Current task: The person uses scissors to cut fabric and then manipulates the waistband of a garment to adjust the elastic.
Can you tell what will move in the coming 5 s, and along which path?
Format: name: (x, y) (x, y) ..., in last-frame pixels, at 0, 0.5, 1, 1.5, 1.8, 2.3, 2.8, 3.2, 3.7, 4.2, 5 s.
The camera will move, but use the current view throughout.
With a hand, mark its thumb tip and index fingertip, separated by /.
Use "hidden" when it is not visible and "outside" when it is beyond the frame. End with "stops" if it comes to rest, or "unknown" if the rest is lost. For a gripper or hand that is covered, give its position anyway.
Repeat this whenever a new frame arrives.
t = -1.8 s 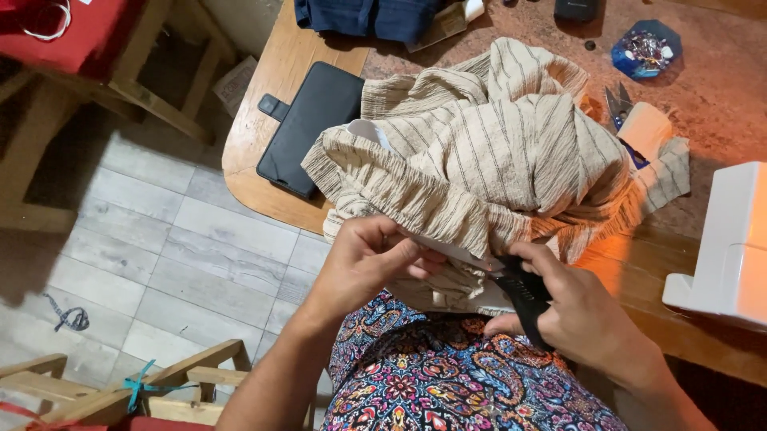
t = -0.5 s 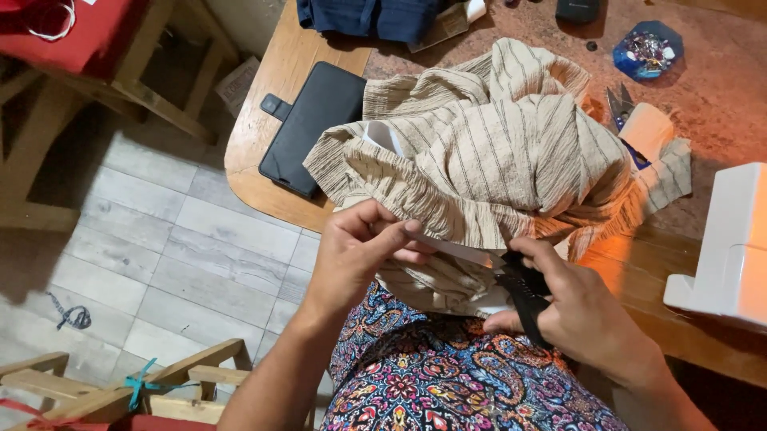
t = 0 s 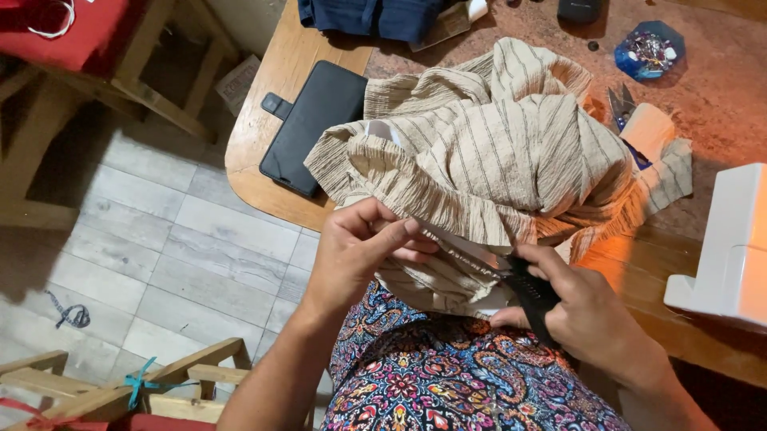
black-handled scissors: (509, 272) (510, 268) (528, 291) (559, 298) (555, 301) (542, 282) (543, 285) (533, 275) (534, 279) (526, 269) (523, 265)
left hand: (418, 226)/(411, 234) (424, 233)/(417, 239) (402, 218)/(404, 222) (441, 233)/(424, 239) (457, 230)/(431, 227) (458, 236)/(432, 230) (457, 236)/(436, 226) (459, 242)/(438, 233) (447, 223)/(430, 228) (454, 233)/(447, 238) (459, 235)/(447, 238)
right hand: (497, 330)/(515, 256) (496, 328)/(514, 252) (515, 352)/(526, 277) (537, 356)/(554, 286) (536, 357)/(554, 288) (522, 345)/(538, 268) (524, 345)/(542, 269) (514, 335)/(534, 262) (515, 340)/(536, 268) (512, 332)/(531, 258) (510, 327)/(528, 253)

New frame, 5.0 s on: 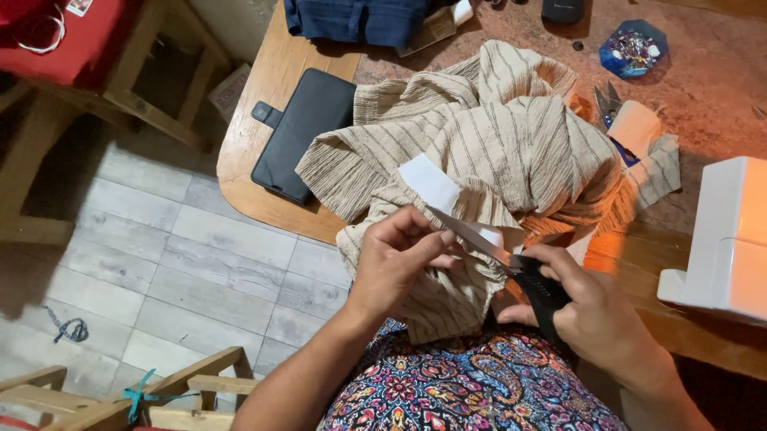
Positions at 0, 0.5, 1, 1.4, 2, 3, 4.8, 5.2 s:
black-handled scissors: (515, 265) (515, 256) (504, 249) (509, 254) (567, 199) (525, 266) hidden (739, 25)
beige striped garment with elastic waistband: (465, 171) (465, 171) (465, 170) (466, 170) (466, 170) (473, 169) (474, 158) (476, 159)
strip of beige striped fabric: (635, 187) (635, 187) (635, 187) (635, 187) (635, 187) (635, 187) hidden outside
left hand: (450, 237)/(439, 240) (456, 240)/(460, 233) (458, 243)/(465, 229) (462, 246)/(461, 247) (440, 231)/(431, 232) (379, 152)/(380, 163) (380, 153)/(393, 137) (388, 154)/(395, 139)
right hand: (505, 327)/(521, 252) (496, 322)/(523, 242) (486, 315)/(511, 240) (495, 314)/(513, 242) (515, 255)/(569, 188) (536, 305)/(558, 256) outside (713, 67)/(732, 75)

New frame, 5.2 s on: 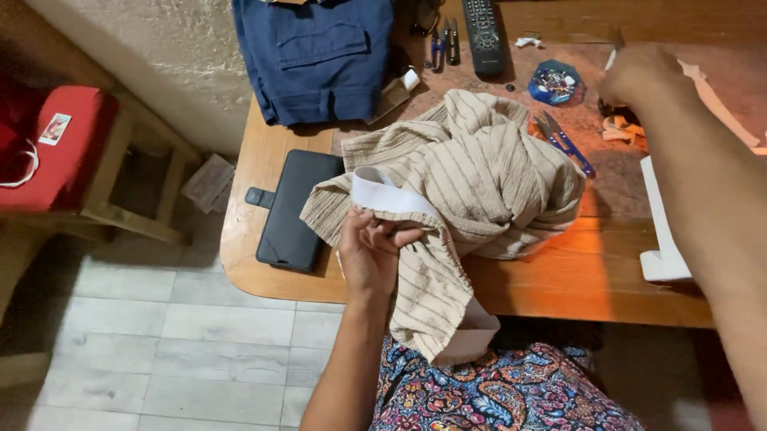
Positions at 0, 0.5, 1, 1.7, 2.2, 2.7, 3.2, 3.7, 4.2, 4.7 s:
black-handled scissors: (614, 57) (623, 88) stops
beige striped garment with elastic waistband: (446, 201) (445, 214) (459, 230) (444, 141) (461, 222) (465, 224) (466, 213) (470, 205) (468, 210) (466, 210)
strip of beige striped fabric: (717, 108) (700, 108) stops
left hand: (371, 213)/(373, 199) (362, 208)/(351, 195) (421, 161)/(434, 148) (311, 56)/(338, 59) (296, 151)/(297, 164) (326, 248)/(331, 215) (340, 218)/(355, 196) (444, 238)/(454, 243) (469, 297)/(471, 284) (465, 301)/(481, 277)
right hand: (607, 90)/(622, 93) (443, 294)/(474, 291) (503, 241)/(463, 238) (635, 86)/(624, 63) (581, 291)/(595, 309) (613, 221)/(631, 225) (592, 202)/(569, 168) (504, 232)/(473, 211) (506, 256)/(490, 240) (488, 280)/(485, 270)

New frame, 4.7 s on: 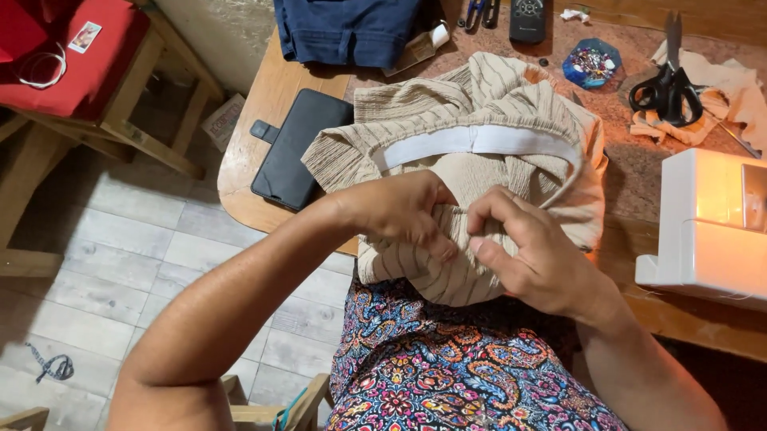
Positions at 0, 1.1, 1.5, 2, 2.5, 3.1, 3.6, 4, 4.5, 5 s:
left hand: (449, 261)/(472, 242) (443, 277)/(449, 219) (468, 252)/(459, 231) (450, 266)/(455, 254) (416, 274)/(449, 264) (457, 293)/(462, 259) (450, 291)/(431, 291) (460, 294)/(435, 286) (451, 289)/(424, 281) (449, 288)/(421, 279)
right hand: (477, 244)/(475, 234) (473, 248)/(483, 244) (477, 251)/(484, 247) (470, 263)/(471, 242) (479, 279)/(488, 273) (472, 278)/(465, 274) (467, 276)/(461, 272) (567, 129)/(559, 132) (603, 76)/(592, 85) (585, 79)/(580, 70)

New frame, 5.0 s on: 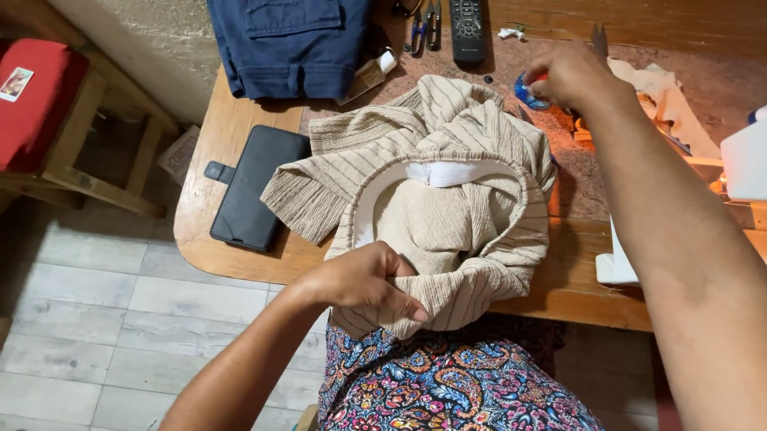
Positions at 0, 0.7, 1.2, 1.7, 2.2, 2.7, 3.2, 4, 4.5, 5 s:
small sewing pin: hidden (547, 69) (556, 65) (505, 145) (415, 290) (419, 278) (412, 280) (430, 266) (434, 268) (435, 271)
left hand: (425, 317)/(396, 311) (425, 320)/(403, 315) (427, 321)/(394, 311) (429, 322)/(416, 316) (423, 326)/(429, 287) (424, 323)/(417, 310) (422, 315)/(417, 294) (432, 312)/(430, 300) (429, 313)/(439, 296) (428, 315)/(440, 294)
right hand: (529, 95)/(523, 86) (551, 63)/(547, 60) (562, 60)/(558, 59) (484, 69)/(501, 106) (432, 294)/(429, 290) (432, 282)/(432, 270) (423, 283)/(416, 276) (435, 258)/(429, 263) (440, 263)/(436, 273) (441, 264)/(438, 279)

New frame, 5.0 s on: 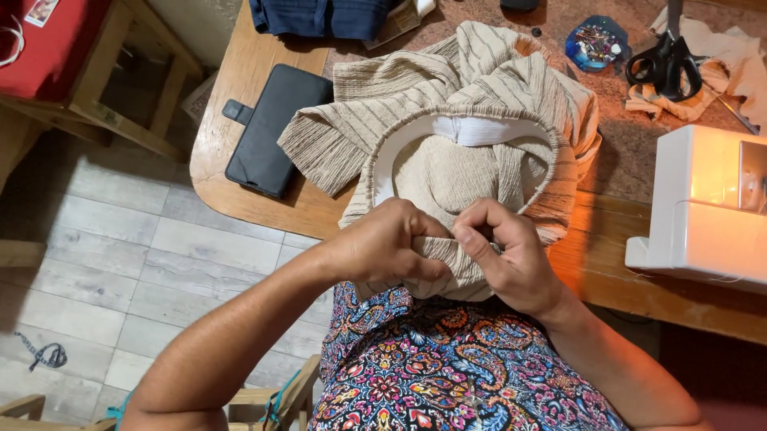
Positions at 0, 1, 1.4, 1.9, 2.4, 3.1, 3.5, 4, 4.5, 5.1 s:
left hand: (440, 277)/(455, 257) (444, 277)/(443, 268) (443, 271)/(445, 261) (445, 271)/(444, 262) (438, 269)/(440, 260) (428, 260)/(432, 239) (431, 275)/(443, 253) (424, 285)/(452, 268) stops
right hand: (460, 225)/(455, 240) (470, 236)/(464, 240) (464, 248)/(461, 246) (471, 242)/(469, 235) (466, 272)/(463, 261) (456, 271)/(458, 265) (458, 280)/(456, 275) (464, 286)/(462, 280) stops

